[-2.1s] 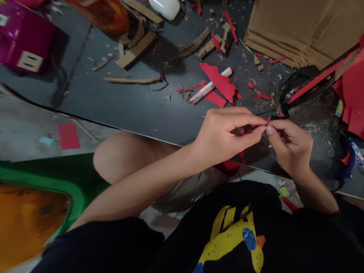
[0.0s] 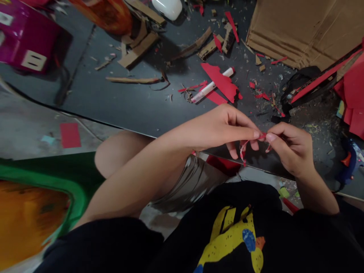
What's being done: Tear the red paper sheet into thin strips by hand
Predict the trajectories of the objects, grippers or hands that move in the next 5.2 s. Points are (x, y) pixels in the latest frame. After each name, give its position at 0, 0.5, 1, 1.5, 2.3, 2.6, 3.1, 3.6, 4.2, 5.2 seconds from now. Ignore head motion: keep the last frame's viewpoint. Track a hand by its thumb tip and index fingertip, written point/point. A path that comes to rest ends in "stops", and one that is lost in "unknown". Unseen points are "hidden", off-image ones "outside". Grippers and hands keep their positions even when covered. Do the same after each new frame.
small torn red paper strip: (263, 136) (266, 135) (267, 129) (272, 132) (271, 130) (269, 127) (265, 130) (267, 129) (266, 130) (269, 129)
left hand: (260, 135)/(263, 148) (264, 135)/(267, 138) (263, 128)/(265, 131) (265, 135)/(271, 135) (267, 132)/(269, 136) (264, 129)/(269, 130) (260, 127)/(265, 133) (261, 127)/(270, 131) (263, 129)/(265, 135) (263, 126)/(271, 128)
right hand: (264, 135)/(263, 146) (268, 133)/(269, 146) (267, 131)/(264, 140) (268, 136)/(263, 132) (267, 135)/(262, 136) (265, 134)/(261, 133) (262, 134)/(257, 136) (266, 131)/(261, 134) (262, 135)/(257, 138) (270, 133)/(264, 131)

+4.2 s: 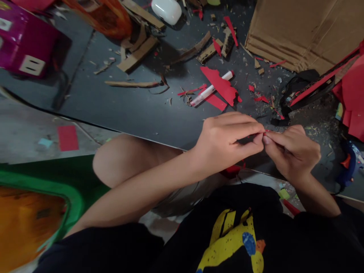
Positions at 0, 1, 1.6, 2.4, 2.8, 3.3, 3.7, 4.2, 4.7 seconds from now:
left hand: (263, 132)/(265, 138) (263, 129)/(271, 131) (264, 133)/(262, 135) (267, 133)/(266, 135) (265, 134)/(268, 136) (266, 134)/(270, 140) (264, 134)/(269, 141) stops
right hand: (262, 139)/(257, 141) (270, 136)/(264, 134) (265, 138)/(259, 138) (267, 137)/(261, 137) (267, 138)/(261, 139) (266, 138)/(259, 142) (266, 140)/(258, 146) stops

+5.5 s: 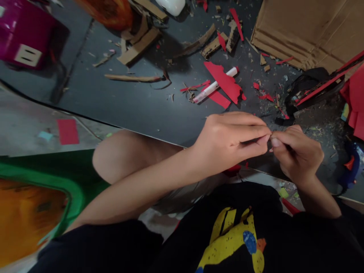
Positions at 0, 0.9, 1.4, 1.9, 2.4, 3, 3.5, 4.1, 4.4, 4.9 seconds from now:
small torn red paper strip: (271, 136) (271, 134) (273, 131) (272, 129) (280, 132) (279, 135) (281, 135) (271, 142) stops
left hand: (269, 134)/(271, 146) (268, 133)/(271, 146) (270, 134)/(273, 142) (261, 121)/(259, 134) (273, 143)/(282, 123) (272, 138)/(288, 134) (271, 145)/(283, 139) (265, 143)/(265, 149) (262, 138)/(262, 149) (264, 138)/(264, 151)
right hand: (269, 140)/(262, 146) (269, 142)/(262, 147) (270, 141)/(261, 144) (273, 141)/(264, 138) (293, 130)/(279, 137) (278, 135)/(275, 137) (285, 133)/(280, 138) (271, 141)/(272, 147) (270, 145)/(270, 141) (266, 143)/(266, 145)

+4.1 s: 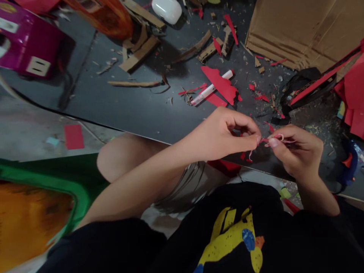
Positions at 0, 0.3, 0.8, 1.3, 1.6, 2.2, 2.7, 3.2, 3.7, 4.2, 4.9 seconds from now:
small torn red paper strip: (266, 140) (265, 140) (267, 139) (264, 143) (266, 146) (273, 149) (276, 140) (274, 136) (272, 136) (268, 135) (269, 133)
left hand: (260, 141)/(260, 147) (257, 137)/(257, 148) (259, 137)/(259, 150) (260, 143)/(260, 152) (264, 143)/(264, 151) (265, 127)/(260, 131) (266, 144)/(269, 146) (267, 137)/(270, 142) (268, 137)/(269, 137) (262, 130)/(265, 136) (263, 132)/(266, 135)
right hand: (266, 140)/(267, 145) (265, 144)/(264, 139) (261, 142)/(260, 144) (269, 145)/(262, 148) (268, 149)/(262, 156) (276, 150)/(271, 154) (271, 154)/(269, 139) (268, 141)/(263, 140) (265, 139)/(257, 140) (265, 139)/(257, 140) (265, 136)/(259, 137)

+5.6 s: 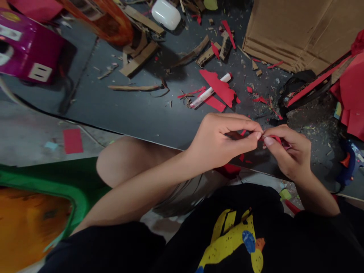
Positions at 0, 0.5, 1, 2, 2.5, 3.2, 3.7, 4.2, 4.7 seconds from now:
left hand: (259, 133)/(263, 138) (260, 134)/(264, 138) (259, 132)/(261, 138) (263, 130)/(269, 124) (259, 132)/(259, 137) (262, 135)/(264, 138) (261, 144)/(261, 143) (259, 147)/(259, 152) (263, 144)/(257, 148)
right hand: (263, 140)/(256, 141) (266, 140)/(259, 142) (265, 140)/(258, 143) (274, 134)/(263, 141) (273, 134)/(264, 137) (268, 139)/(264, 138) (271, 143)/(267, 144) (263, 150)/(260, 150) (264, 146)/(260, 148)

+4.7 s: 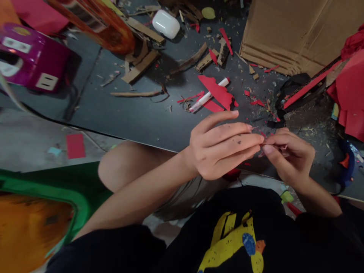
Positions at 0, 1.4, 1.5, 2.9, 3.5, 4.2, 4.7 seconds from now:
left hand: (260, 146)/(255, 150) (248, 137)/(258, 141) (242, 122)/(260, 124) (254, 138)/(255, 144) (258, 142)/(259, 143) (262, 141)/(267, 144) (263, 142)/(268, 144)
right hand: (261, 148)/(257, 150) (267, 136)/(263, 142) (270, 134)/(264, 139) (261, 145)/(259, 148) (261, 140)/(260, 146) (262, 142)/(260, 148) (262, 144)/(260, 149)

